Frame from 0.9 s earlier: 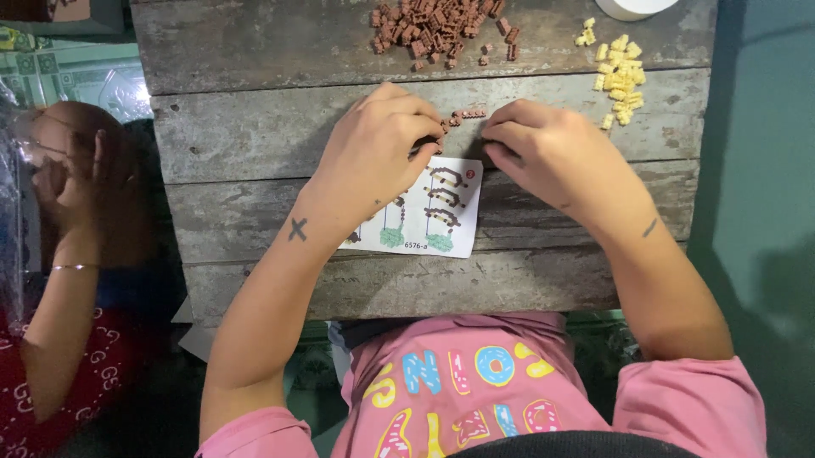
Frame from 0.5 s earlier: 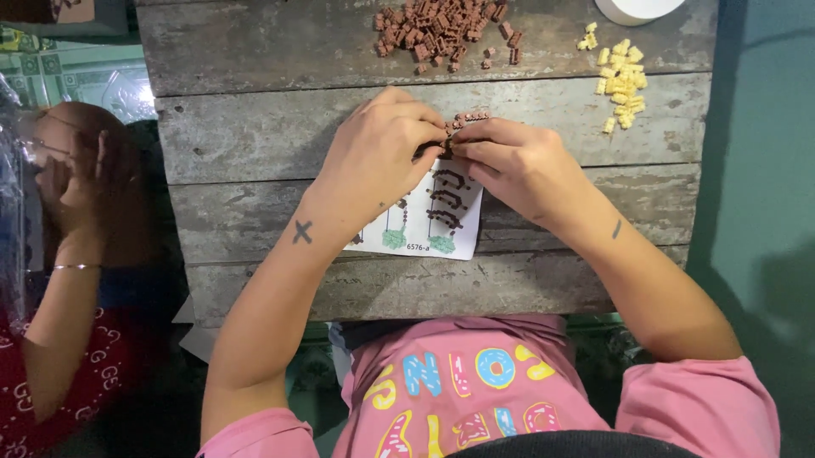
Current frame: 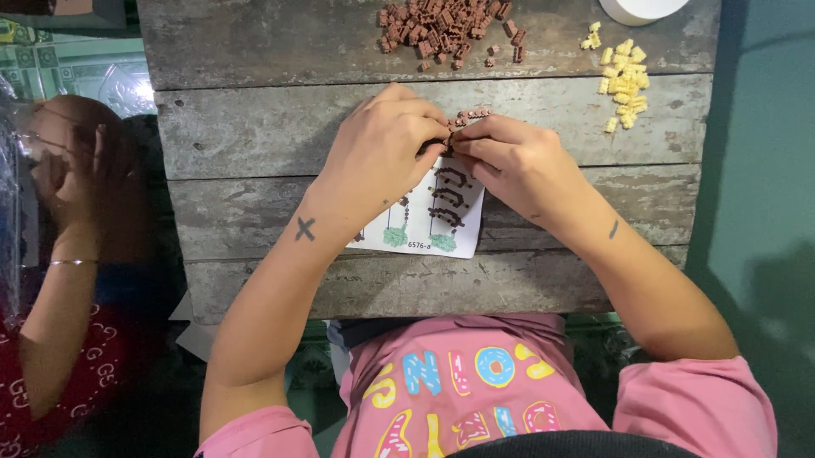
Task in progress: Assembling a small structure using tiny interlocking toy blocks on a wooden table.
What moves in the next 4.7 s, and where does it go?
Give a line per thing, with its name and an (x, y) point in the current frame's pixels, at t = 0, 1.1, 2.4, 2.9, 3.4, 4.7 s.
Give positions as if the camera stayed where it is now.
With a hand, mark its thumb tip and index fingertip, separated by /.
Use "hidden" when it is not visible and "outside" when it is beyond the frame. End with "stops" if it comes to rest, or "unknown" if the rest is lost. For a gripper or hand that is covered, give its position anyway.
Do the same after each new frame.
right hand: (465, 155)/(458, 149) (474, 162)/(485, 167) unknown

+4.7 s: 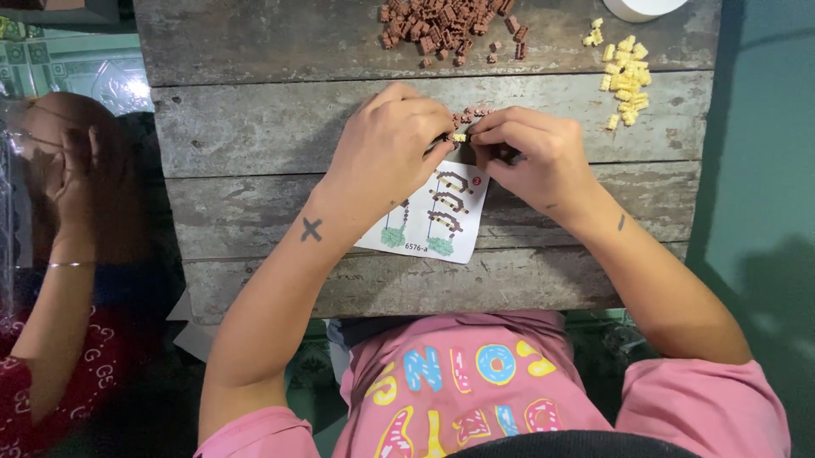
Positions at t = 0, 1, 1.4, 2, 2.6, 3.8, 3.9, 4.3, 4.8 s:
small bunch of yellow blocks: (592, 38) (592, 38) (594, 36) (508, 106) (500, 118) (502, 135) stops
left hand: (450, 141)/(447, 133) (435, 139)/(446, 142) (442, 135)/(451, 139) (471, 135)/(487, 113) (481, 131)/(496, 121) (498, 144)/(505, 117) (497, 145)/(504, 118) stops
right hand: (482, 147)/(484, 146) (529, 91)/(533, 96) (590, 43)/(606, 34) (510, 112)/(511, 103) (505, 118)/(506, 106) (504, 132)/(507, 141) stops

